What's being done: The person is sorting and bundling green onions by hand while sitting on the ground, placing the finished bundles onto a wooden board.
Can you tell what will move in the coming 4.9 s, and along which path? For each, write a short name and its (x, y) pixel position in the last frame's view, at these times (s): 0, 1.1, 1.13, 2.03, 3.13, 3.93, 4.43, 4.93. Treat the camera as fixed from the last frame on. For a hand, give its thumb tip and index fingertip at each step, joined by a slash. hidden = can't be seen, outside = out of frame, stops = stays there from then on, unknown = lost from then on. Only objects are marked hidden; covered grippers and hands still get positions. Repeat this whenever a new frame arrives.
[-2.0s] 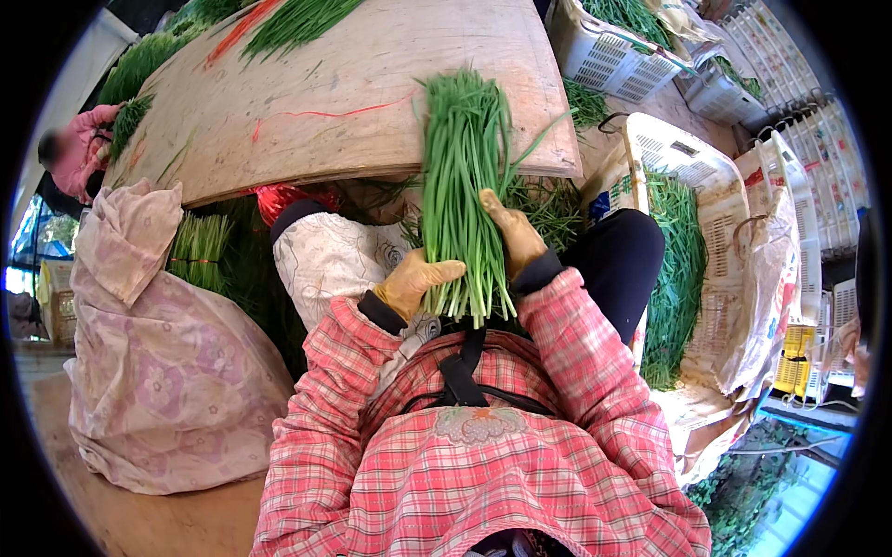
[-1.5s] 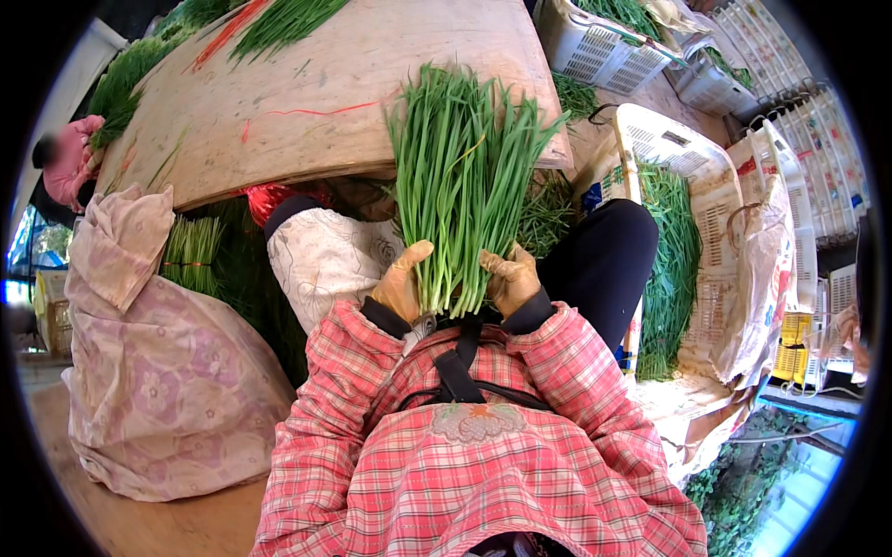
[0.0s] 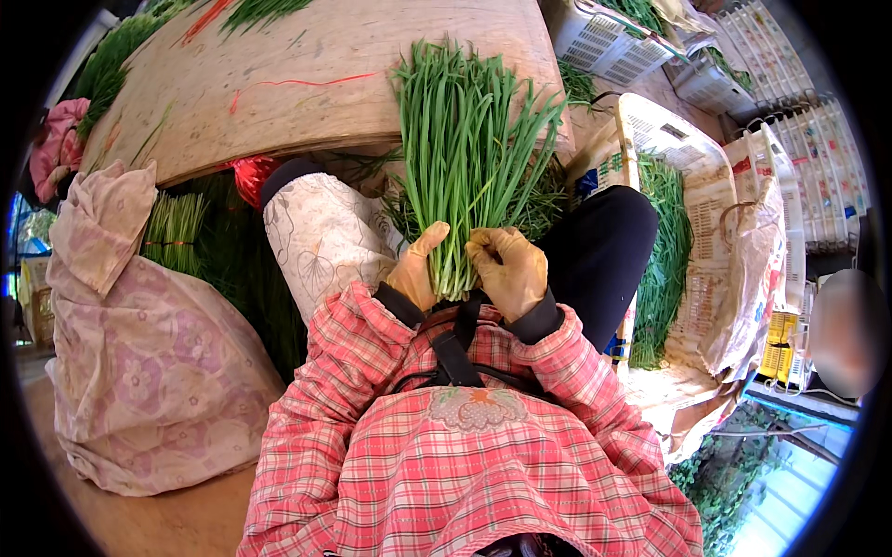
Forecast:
bunch of trimmed green onions: (460, 170) (463, 166) (462, 166) (426, 193) (390, 215) (381, 225) (375, 225) (398, 226)
left hand: (440, 224)/(476, 222) (457, 248)/(483, 235) (461, 253)/(483, 237) (290, 266)/(308, 211) (274, 272)/(290, 240) (286, 280)/(270, 253) (282, 279)/(268, 253) (288, 272)/(281, 244)
right hand: (477, 250)/(483, 231) (588, 235)/(597, 216) (560, 246)/(573, 226) (584, 200)/(569, 187) (529, 206)/(528, 175) (526, 264)/(521, 253) (505, 235)/(502, 209) (576, 191)/(565, 191)

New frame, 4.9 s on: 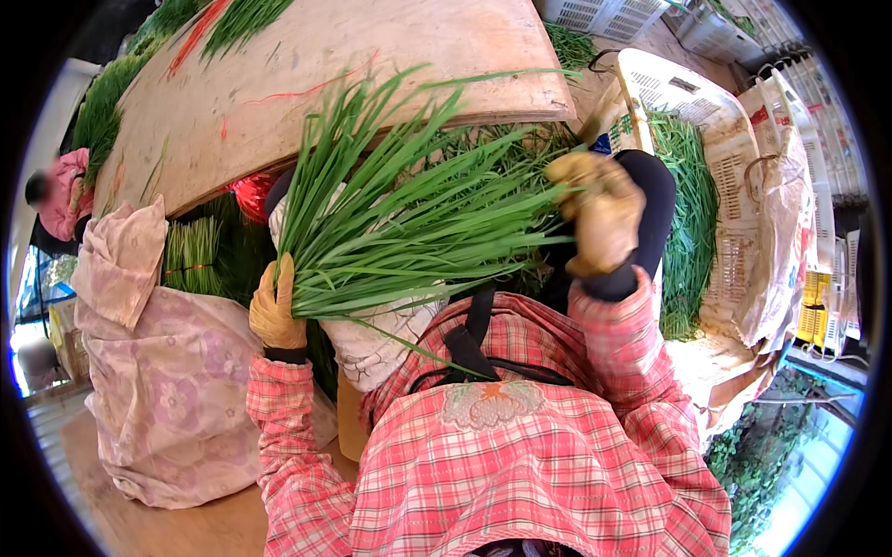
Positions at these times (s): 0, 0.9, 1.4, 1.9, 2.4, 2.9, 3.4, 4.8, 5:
bunch of trimmed green onions: (401, 223) (387, 220) (382, 220) (382, 221) (385, 221) (416, 230) (416, 220) (281, 82) (279, 83)
left hand: (299, 283)/(286, 258) (297, 284)/(283, 258) (295, 285)/(282, 259) (296, 286)/(282, 260) (295, 287)/(282, 261) (296, 285)/(309, 257) (279, 239)/(301, 201) (264, 120)/(260, 115) (272, 121)/(248, 109)
right hand: (576, 165)/(564, 166) (551, 180)/(544, 184) (520, 239)/(523, 218) (553, 234)/(553, 225) (544, 230)/(542, 214) (531, 211)/(530, 211) (594, 179)/(578, 180) (531, 246)/(522, 243) (525, 248)/(516, 247)

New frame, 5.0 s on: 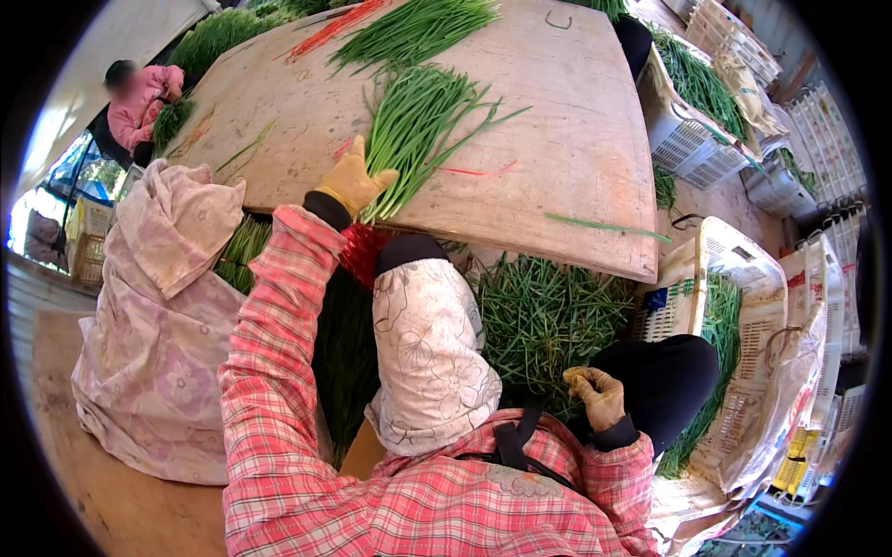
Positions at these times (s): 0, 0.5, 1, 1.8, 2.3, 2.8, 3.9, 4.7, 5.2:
bunch of untrimmed green onions with yellow leaves: hidden hidden (707, 329) (694, 320) (764, 375) (706, 323) (590, 280) (570, 272) (567, 276)
left hand: (397, 174)/(372, 146) (369, 186)/(360, 152) (401, 245)/(397, 209) (505, 332)/(515, 301) (533, 314)/(534, 289) (572, 186)/(618, 232) (545, 367)/(550, 332) (527, 380)/(531, 348) (521, 381)/(528, 351)
right hand: (577, 378)/(569, 374) (633, 386)/(624, 383) (664, 373)/(690, 357) (673, 334)/(711, 324) (767, 393)/(768, 375) (709, 320)/(716, 280) (565, 323)/(565, 314) (656, 247)/(655, 230) (622, 226)/(619, 220)

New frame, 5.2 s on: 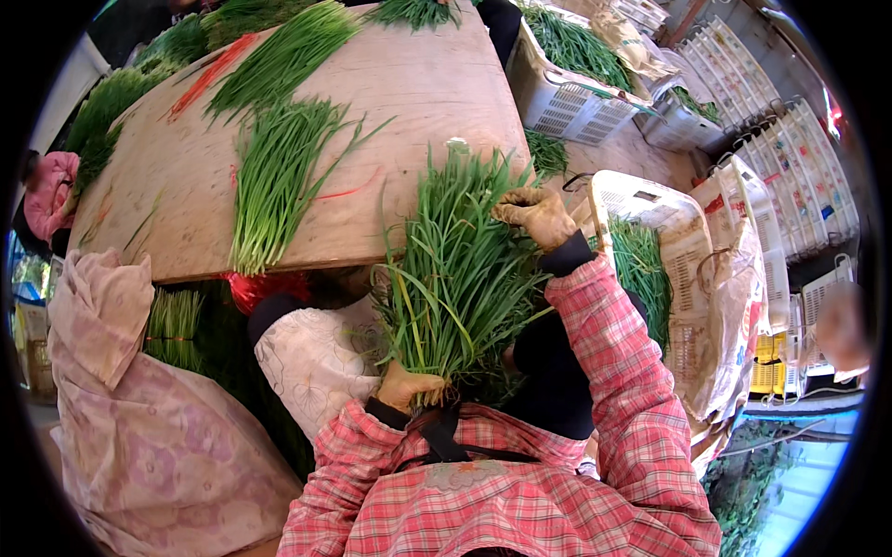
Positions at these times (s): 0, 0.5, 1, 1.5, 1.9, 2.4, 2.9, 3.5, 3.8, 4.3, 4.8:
bunch of untrimmed green onions with yellow leaves: (453, 272) (444, 270) (446, 274) (452, 271) (456, 265) (448, 255) (453, 257) (439, 254) (435, 265) (449, 258) (464, 259)
left hand: (442, 382)/(441, 351) (437, 381)/(434, 343) (434, 382)/(439, 344) (428, 384)/(440, 352) (421, 379)/(437, 353) (416, 365)/(433, 342) (417, 368)/(434, 342) (398, 349)/(424, 326) (406, 345)/(430, 323) (423, 345)/(440, 324) (440, 350)/(457, 335)
right hand: (497, 208)/(495, 202) (469, 179)/(462, 166) (473, 191)/(472, 191) (482, 205)/(485, 205) (586, 126)/(590, 131) (499, 136)/(482, 120) (582, 118)/(582, 118) (666, 223)/(664, 217) (621, 238)/(608, 228) (434, 337)/(434, 337) (465, 348)/(462, 342)

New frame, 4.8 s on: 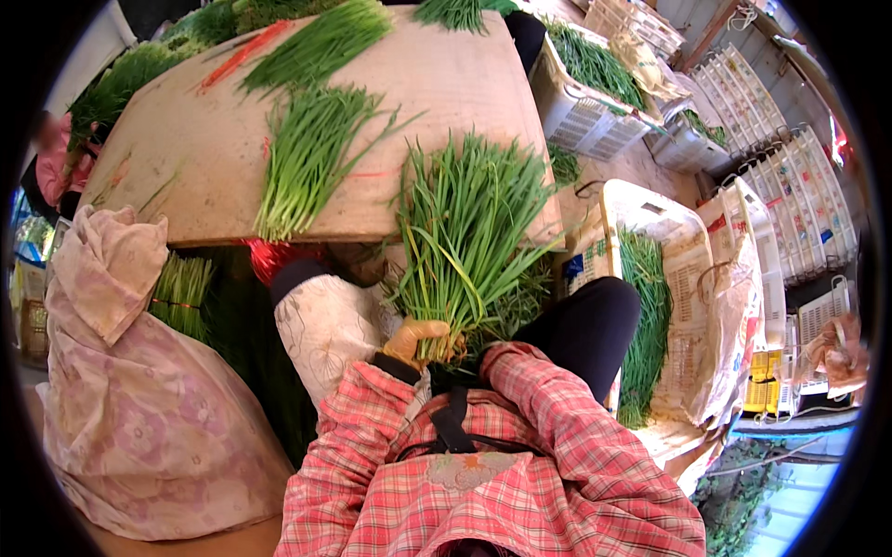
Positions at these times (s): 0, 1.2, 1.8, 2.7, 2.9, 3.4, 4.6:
bunch of untrimmed green onions with yellow leaves: (464, 244) (450, 252) (497, 279) (538, 187) (554, 145) (522, 114) (463, 117)
left hand: (439, 328)/(454, 316) (443, 349)/(450, 335) (444, 392)/(464, 366) (455, 302)/(473, 244) (505, 198)/(518, 96) (541, 120)/(552, 64) (484, 6)/(485, 37)
right hand: (451, 340)/(447, 334) (504, 263)/(464, 268) (561, 225)/(508, 204) (580, 132)/(555, 114) (553, 109)/(545, 81) (517, 81)/(511, 38) (528, 297)/(546, 263)

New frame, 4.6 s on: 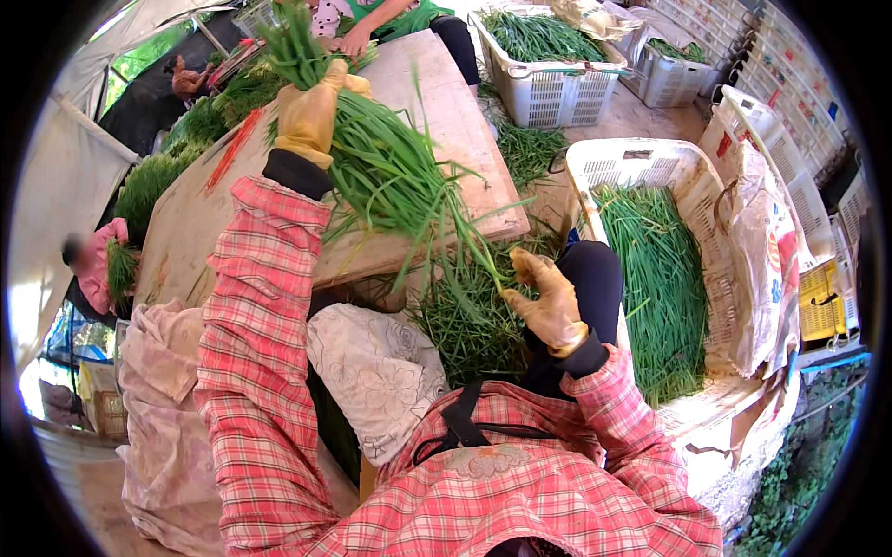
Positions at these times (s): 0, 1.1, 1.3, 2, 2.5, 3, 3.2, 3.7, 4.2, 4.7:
bunch of untrimmed green onions with yellow leaves: (374, 156) (259, 268) (253, 284) (293, 217) (310, 183) (341, 188) (348, 155) (346, 142) (366, 153) (353, 153)
left hand: (339, 64)/(358, 85) (159, 151)/(169, 198) (140, 189)/(150, 229) (180, 139)/(206, 144) (215, 104)/(227, 100) (259, 123)/(261, 120) (263, 91)/(260, 97) (238, 74)/(231, 65) (235, 75)/(254, 62) (261, 95)/(258, 73)
right hand: (510, 292)/(518, 253) (382, 356)/(358, 293) (432, 355)/(431, 345) (438, 266)/(383, 276) (467, 299)/(476, 229) (442, 284)/(442, 275) (497, 324)/(495, 305) (480, 318)/(478, 298) (444, 259)/(431, 245) (473, 250)/(464, 227)

